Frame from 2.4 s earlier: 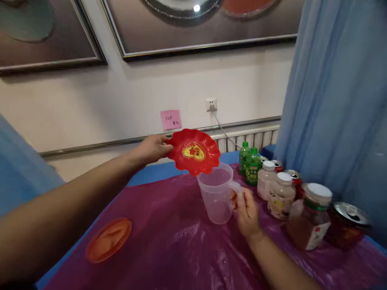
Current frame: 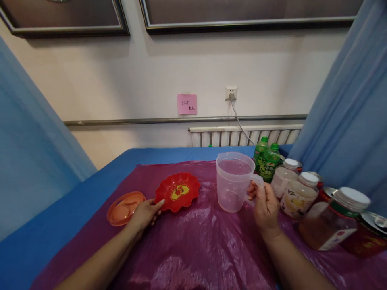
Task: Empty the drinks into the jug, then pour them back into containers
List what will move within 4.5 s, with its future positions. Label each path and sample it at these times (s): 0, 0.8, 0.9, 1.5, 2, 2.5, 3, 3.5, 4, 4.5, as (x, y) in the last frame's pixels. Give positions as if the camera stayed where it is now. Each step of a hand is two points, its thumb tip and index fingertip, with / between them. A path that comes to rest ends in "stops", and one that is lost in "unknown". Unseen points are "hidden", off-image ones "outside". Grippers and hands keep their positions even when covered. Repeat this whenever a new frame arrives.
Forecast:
square clear tea bottle with green neck band: (330, 223) (330, 223) (330, 223) (321, 217) (278, 254) (230, 254) (236, 255) (289, 236) (281, 169) (270, 163)
white cap of the square tea bottle: (353, 198) (353, 198) (353, 198) (344, 187) (290, 208) (215, 221) (219, 226) (194, 213) (186, 239) (183, 249)
left hand: (169, 200)/(161, 209) (165, 209)/(159, 211) unknown
right hand: (261, 187)/(251, 185) (259, 191)/(259, 185) (267, 202)/(274, 190) (307, 215)/(325, 216) (276, 272)/(273, 232) (231, 289)/(225, 238) (237, 284)/(232, 235) (281, 248)/(288, 214) (289, 179)/(284, 163) (285, 172)/(278, 157)

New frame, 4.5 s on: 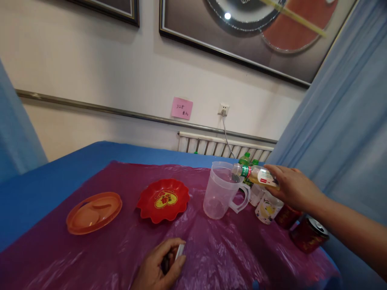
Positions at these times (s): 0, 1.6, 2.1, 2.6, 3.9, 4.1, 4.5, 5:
square clear tea bottle with green neck band: (257, 175) (235, 158) (240, 161) (243, 160) (202, 219) stops
white cap of the square tea bottle: (180, 253) hidden hidden (187, 271) (204, 199) (206, 199) (210, 199) (215, 199)
right hand: (268, 183)/(263, 170) (231, 163)/(225, 164) (240, 164)/(231, 161) (249, 162)/(237, 159) (197, 237)/(204, 206) (197, 236)/(205, 207) (196, 238)/(202, 207) (196, 239)/(201, 208)

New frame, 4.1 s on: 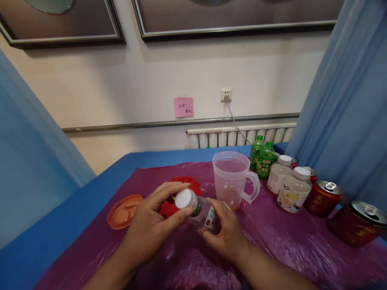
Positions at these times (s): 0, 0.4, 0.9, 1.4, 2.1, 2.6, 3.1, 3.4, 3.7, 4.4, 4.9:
left hand: (192, 208)/(188, 189) (188, 210)/(191, 186) (190, 207)/(195, 187) (193, 201)/(189, 187) (193, 201)/(189, 185) (191, 202)/(192, 186) (190, 203)/(192, 186) (189, 202)/(195, 188) (191, 204)/(198, 193) (196, 205)/(188, 174) (193, 209)/(187, 180)
right hand: (203, 229)/(206, 201) (202, 231)/(204, 202) (202, 232)/(203, 203) (203, 226)/(206, 201) (205, 226)/(207, 200) (203, 226)/(207, 200) (201, 232)/(204, 202) (200, 232)/(203, 201) (200, 234)/(203, 201) (200, 235)/(203, 201) (202, 237)/(203, 204)

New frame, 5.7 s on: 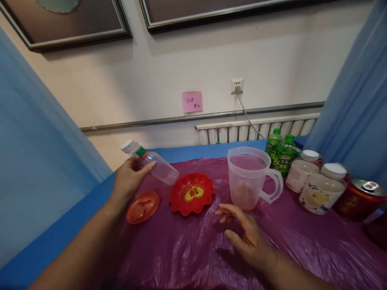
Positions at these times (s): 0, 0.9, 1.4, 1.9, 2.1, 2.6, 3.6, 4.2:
square clear tea bottle with green neck band: (156, 166) (148, 161) (145, 160) stops
white cap of the square tea bottle: (129, 147) (135, 144) stops
round bottle with yellow fruit label: (322, 191) (322, 191) (320, 183) (314, 218) (274, 251) (253, 265) (251, 248) (313, 169)
white cap of the yellow-label bottle: (334, 170) (334, 170) (333, 164) (333, 194) (281, 228) (279, 271) (237, 220) (211, 237)
right hand: (225, 233)/(221, 207) (350, 256)/(377, 243) (307, 189)/(331, 180) (303, 227)/(318, 211) (271, 279)/(271, 230) (247, 289)/(246, 237) (251, 274)/(253, 231) (310, 186)/(310, 159)

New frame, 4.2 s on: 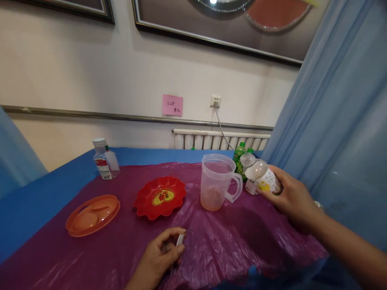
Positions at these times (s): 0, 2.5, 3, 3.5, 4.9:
round bottle with yellow fruit label: (262, 176) (222, 151) (228, 152) (242, 151) (188, 222)
white cap of the yellow-label bottle: (180, 240) hidden hidden (175, 245) (191, 202)
right hand: (260, 189)/(261, 169) (222, 158)/(212, 162) (234, 152)/(221, 153) (243, 163)/(243, 147) (186, 243)/(191, 211)

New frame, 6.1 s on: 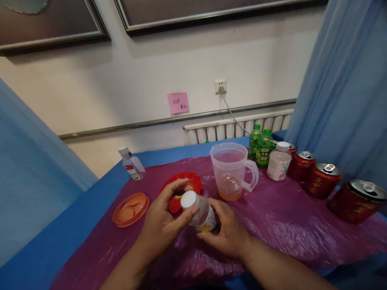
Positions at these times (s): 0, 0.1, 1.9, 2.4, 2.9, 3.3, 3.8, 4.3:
round bottle with yellow fruit label: (201, 214) (202, 214) hidden (120, 176) stops
white cap of the yellow-label bottle: (189, 200) (190, 200) hidden (110, 162) stops
round bottle with pale pink label: (279, 163) (279, 163) (279, 163) (277, 160) (284, 169) (240, 251) (232, 241) (234, 238)
white cap of the pink-label bottle: (283, 146) (283, 146) (283, 146) (281, 143) (297, 146) (228, 220) (221, 221) (206, 203)
right hand: (202, 233)/(202, 203) (201, 234)/(202, 203) (207, 232)/(201, 219) (271, 163)/(287, 158) (273, 172)/(283, 167) outside/(227, 229) (232, 275)/(226, 225) (236, 265)/(231, 222)

